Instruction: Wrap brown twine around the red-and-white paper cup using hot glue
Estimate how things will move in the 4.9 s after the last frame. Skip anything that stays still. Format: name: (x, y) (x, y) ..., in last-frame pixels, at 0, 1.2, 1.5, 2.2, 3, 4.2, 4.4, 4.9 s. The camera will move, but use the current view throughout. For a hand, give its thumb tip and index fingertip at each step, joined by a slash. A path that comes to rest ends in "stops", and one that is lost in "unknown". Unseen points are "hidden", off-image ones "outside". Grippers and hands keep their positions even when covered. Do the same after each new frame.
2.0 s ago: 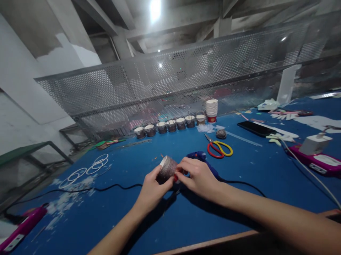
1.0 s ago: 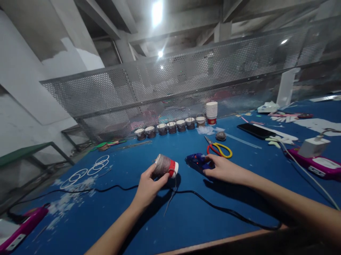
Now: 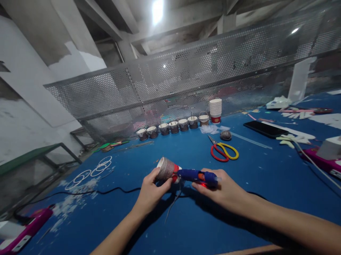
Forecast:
blue hot glue gun: (199, 177) (201, 179) (203, 176) (204, 174) (204, 174) (204, 163) stops
left hand: (172, 178)/(173, 173) (171, 182)/(173, 175) (170, 183)/(173, 178) (170, 185)/(172, 179) (170, 186)/(174, 179) (166, 178)/(167, 172) (168, 180)/(169, 174) (170, 183)/(170, 181)
right hand: (193, 184)/(203, 190) (197, 186)/(208, 192) (198, 185)/(209, 190) (199, 183)/(208, 188) (198, 183)/(196, 186) (206, 164)/(204, 159) (180, 186)/(180, 183) (179, 186)/(180, 190)

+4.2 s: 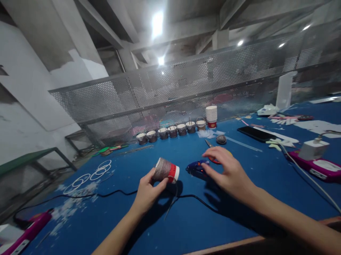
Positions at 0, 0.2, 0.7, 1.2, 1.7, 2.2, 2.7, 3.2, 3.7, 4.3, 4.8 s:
twine-wrapped red-and-white paper cup: (167, 171) (167, 172) (168, 174) (169, 176) (171, 178) (172, 180) (173, 181) stops
left hand: (167, 178)/(168, 173) (169, 179)/(169, 175) (170, 183)/(170, 181) (172, 184)/(173, 182) (172, 186)/(176, 181) (172, 187)/(177, 181) (171, 190)/(176, 186) (170, 183)/(169, 195) (171, 185)/(175, 185) (171, 191)/(175, 189) (175, 190)/(177, 186)
right hand: (203, 164)/(201, 160) (180, 185)/(180, 182) (179, 185)/(180, 188) (179, 181)/(180, 188) (181, 180)/(180, 183) (182, 177)/(181, 182) (183, 178)/(182, 183) (183, 179)/(183, 182) (183, 177)/(183, 182) (183, 179)/(183, 182) (181, 180)/(182, 183)

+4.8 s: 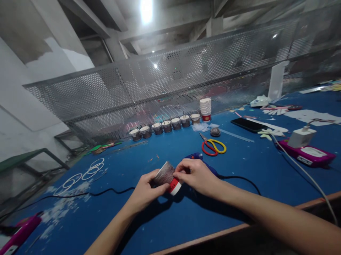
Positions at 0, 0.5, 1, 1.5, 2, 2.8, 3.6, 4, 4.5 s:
twine-wrapped red-and-white paper cup: (168, 178) (170, 180) (167, 178) (158, 168) (160, 165) (164, 168) stops
blue hot glue gun: (194, 156) (194, 156) (194, 156) (194, 156) (191, 161) (191, 175) stops
left hand: (169, 185)/(171, 181) (170, 187)/(171, 186) (166, 183)/(168, 181) (159, 174)/(160, 173) (160, 172)/(162, 168) (167, 175)/(167, 171) (167, 176)/(166, 175) (166, 177)/(168, 171) (166, 179)/(169, 172)
right hand: (175, 175)/(176, 178) (175, 175)/(177, 179) (176, 171)/(177, 176) (206, 154)/(206, 161) (192, 168)/(191, 170) (189, 182)/(194, 184) stops

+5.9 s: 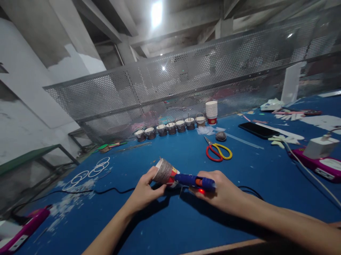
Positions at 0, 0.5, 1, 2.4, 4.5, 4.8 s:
twine-wrapped red-and-white paper cup: (166, 173) (166, 173) (166, 174) (161, 175) (164, 182) (167, 176)
blue hot glue gun: (196, 182) (196, 177) (197, 163) stops
left hand: (167, 183)/(169, 181) (167, 184)/(170, 178) (164, 184)/(168, 176) (163, 181)/(166, 176) (156, 181)/(160, 183) (160, 180)/(163, 180)
right hand: (193, 189)/(201, 193) (192, 187)/(200, 190) (194, 165)/(197, 170) (170, 172)/(170, 176) (169, 179)/(172, 178) (173, 176)/(176, 178)

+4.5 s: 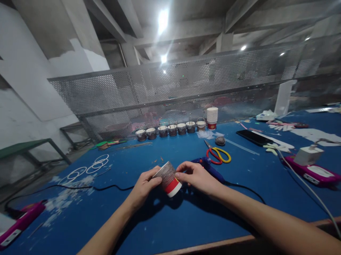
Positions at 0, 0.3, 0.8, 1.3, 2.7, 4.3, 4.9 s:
twine-wrapped red-and-white paper cup: (169, 179) (172, 174) (172, 177) (172, 177) (165, 169) (169, 168) (168, 169)
blue hot glue gun: (204, 162) (204, 162) (204, 162) (204, 162) (204, 162) (197, 176) (195, 182)
left hand: (162, 177)/(164, 180) (166, 177)/(168, 178) (167, 179)/(169, 180) (172, 181)/(172, 180) (166, 174)/(165, 174) (168, 176)/(169, 174) (169, 176)/(169, 173)
right hand: (175, 176)/(177, 175) (178, 174)/(181, 176) (180, 181)/(180, 183) (177, 180)/(178, 186) (183, 204)/(177, 205) (194, 182)/(199, 186) (195, 188)/(196, 189)

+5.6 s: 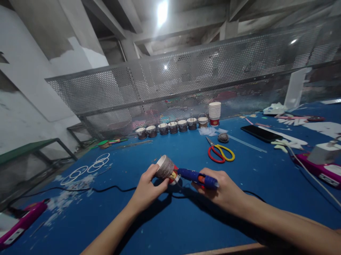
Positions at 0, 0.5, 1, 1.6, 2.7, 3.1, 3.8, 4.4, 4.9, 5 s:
twine-wrapped red-and-white paper cup: (167, 169) (167, 170) (168, 170) (168, 170) (163, 167) (162, 166) (162, 170) (165, 174) (167, 177) (167, 178)
blue hot glue gun: (198, 178) (200, 179) (198, 185) (200, 180) (199, 172) (198, 168) stops
left hand: (167, 178)/(169, 174) (167, 179)/(168, 176) (167, 180)/(169, 177) (167, 180)/(169, 175) (162, 174)/(163, 168) (161, 174)/(159, 171) (164, 177)/(162, 174) (167, 180)/(163, 180) (164, 180)/(163, 180) (163, 178)/(162, 180)
right hand: (196, 184)/(200, 188) (197, 185)/(203, 190) (197, 194)/(200, 194) (196, 188)/(204, 191) unknown

